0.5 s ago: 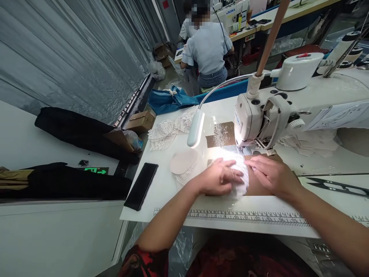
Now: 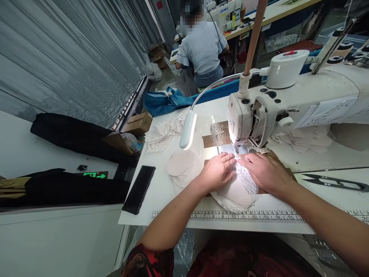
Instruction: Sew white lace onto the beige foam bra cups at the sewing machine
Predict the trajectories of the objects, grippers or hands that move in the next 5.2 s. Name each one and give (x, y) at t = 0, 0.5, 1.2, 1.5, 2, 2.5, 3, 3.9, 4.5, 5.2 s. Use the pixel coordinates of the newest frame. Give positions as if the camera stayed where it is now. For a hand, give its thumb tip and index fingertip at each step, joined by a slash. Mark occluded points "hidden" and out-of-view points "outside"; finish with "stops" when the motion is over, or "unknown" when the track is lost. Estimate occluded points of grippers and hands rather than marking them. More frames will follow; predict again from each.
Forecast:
beige foam bra cup with white lace: (236, 187) (235, 184) (227, 172) (227, 175) (225, 172) (225, 170) (225, 172) (218, 152) stops
left hand: (237, 173)/(238, 162) (237, 169)/(237, 156) (234, 170)/(230, 171) (230, 167)/(229, 171) (234, 179)/(245, 175) (235, 179)/(244, 174) (232, 177)/(240, 166) (227, 159)/(235, 153) stops
right hand: (249, 165)/(241, 165) (252, 163)/(244, 163) (255, 163)/(245, 163) (253, 163)/(243, 164) (267, 183)/(248, 180) (262, 179)/(247, 173) (264, 180)/(247, 176) (254, 165)/(241, 162) (254, 164)/(238, 157) (252, 161)/(239, 160)

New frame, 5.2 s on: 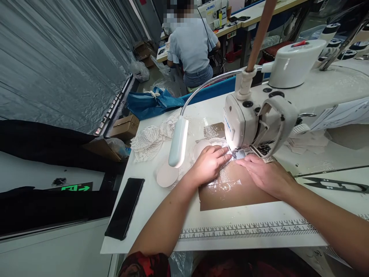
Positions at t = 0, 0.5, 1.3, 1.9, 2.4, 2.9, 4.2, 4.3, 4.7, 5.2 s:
beige foam bra cup with white lace: (213, 158) (220, 175) (227, 184) (223, 174) (222, 172) (219, 166) (217, 161) stops
left hand: (223, 164)/(232, 157) (223, 170)/(217, 168) (227, 177)/(236, 165) (231, 176)/(234, 170) (232, 176)/(236, 164) (231, 174)/(237, 165) (233, 174)/(236, 165) (234, 175)/(236, 166) (235, 175)/(236, 163) (235, 175)/(236, 167)
right hand: (252, 167)/(237, 166) (251, 165)/(238, 164) (250, 169)/(242, 171) (247, 183)/(238, 183) (248, 169)/(237, 166) (248, 169)/(239, 168) (250, 168)/(238, 164) (249, 167)/(238, 164) (248, 167)/(237, 162) (249, 164)/(238, 161)

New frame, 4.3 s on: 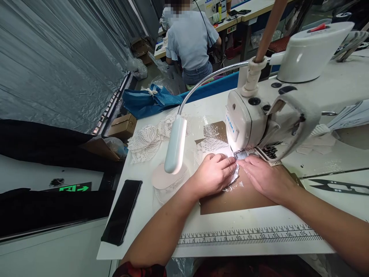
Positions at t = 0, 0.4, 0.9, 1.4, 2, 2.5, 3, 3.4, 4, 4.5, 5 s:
beige foam bra cup with white lace: (218, 162) (218, 161) (218, 161) (216, 158) (216, 156) (213, 155) (207, 149) (197, 144) stops
beige foam bra cup with white lace: (169, 178) (169, 178) (169, 178) (169, 178) (169, 178) (169, 178) (169, 178) (165, 177) outside (195, 216) (237, 193)
left hand: (236, 176)/(238, 166) (237, 176)/(238, 163) (237, 176)/(238, 168) (235, 174)/(237, 168) (236, 179)/(238, 173) (231, 167)/(233, 160) (214, 154)/(217, 149) (163, 162)/(160, 161) outside/(216, 229) (195, 209)/(203, 183) (229, 171)/(221, 168)

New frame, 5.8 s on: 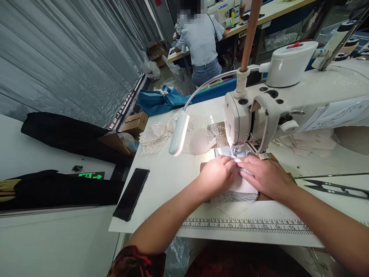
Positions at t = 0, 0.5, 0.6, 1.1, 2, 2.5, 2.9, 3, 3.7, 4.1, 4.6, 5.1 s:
beige foam bra cup with white lace: (235, 183) (234, 183) (233, 183) (224, 178) (221, 175) (220, 172) (220, 170) (220, 168) (216, 158) stops
left hand: (234, 169)/(236, 165) (235, 176)/(234, 160) (235, 176)/(235, 159) (224, 170)/(232, 158) (233, 178)/(234, 164) (232, 174)/(236, 163) (231, 169)/(236, 160) (229, 168)/(236, 160) (229, 164)/(231, 154) (232, 180)/(229, 165) (229, 172)/(223, 170) (223, 167)/(220, 172)
right hand: (243, 170)/(241, 170) (242, 169)/(237, 161) (242, 168)/(237, 161) (244, 164)/(239, 160) (249, 166)/(235, 160) (249, 166)/(235, 161) (246, 163)/(236, 159) (245, 162)/(235, 161) (244, 165)/(232, 160) (246, 164)/(236, 162) stops

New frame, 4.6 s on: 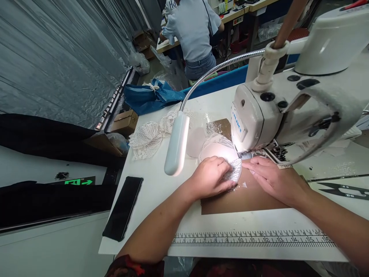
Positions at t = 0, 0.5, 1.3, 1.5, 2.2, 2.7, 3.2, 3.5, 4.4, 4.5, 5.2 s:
left hand: (236, 179)/(229, 176) (229, 173)/(226, 178) (229, 171)/(222, 177) (235, 175)/(233, 170) (237, 176)/(240, 164) (231, 178)/(238, 170) (233, 182)/(241, 179) (233, 182)/(242, 179) (237, 178)/(243, 169) (236, 176)/(241, 166) (235, 171)/(241, 164)
right hand: (255, 169)/(240, 165) (256, 169)/(241, 165) (255, 171)/(240, 169) (255, 171)/(240, 168) (259, 169)/(244, 164) (259, 178)/(242, 175) (261, 185)/(246, 187) (260, 186)/(246, 187) (261, 185)/(247, 185) (260, 185)/(248, 186) (262, 173)/(244, 169)

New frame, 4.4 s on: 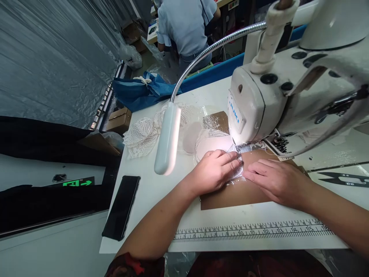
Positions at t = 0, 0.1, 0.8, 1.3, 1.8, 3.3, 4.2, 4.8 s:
beige foam bra cup with white lace: (217, 152) (218, 152) (215, 149) (210, 147) (211, 153) (221, 159) (217, 154) (212, 152)
left hand: (236, 172)/(241, 163) (235, 170)/(240, 159) (234, 165)/(239, 157) (228, 161)/(236, 149) (235, 169)/(228, 152) (232, 170)/(240, 160) (225, 160)/(234, 151) (225, 155)/(223, 142)
right hand: (260, 178)/(246, 178) (259, 178)/(247, 179) (261, 166)/(243, 162) (258, 161)/(241, 155) (258, 162)/(244, 157) (258, 170)/(247, 168) (255, 170)/(241, 164) (246, 168)/(237, 160)

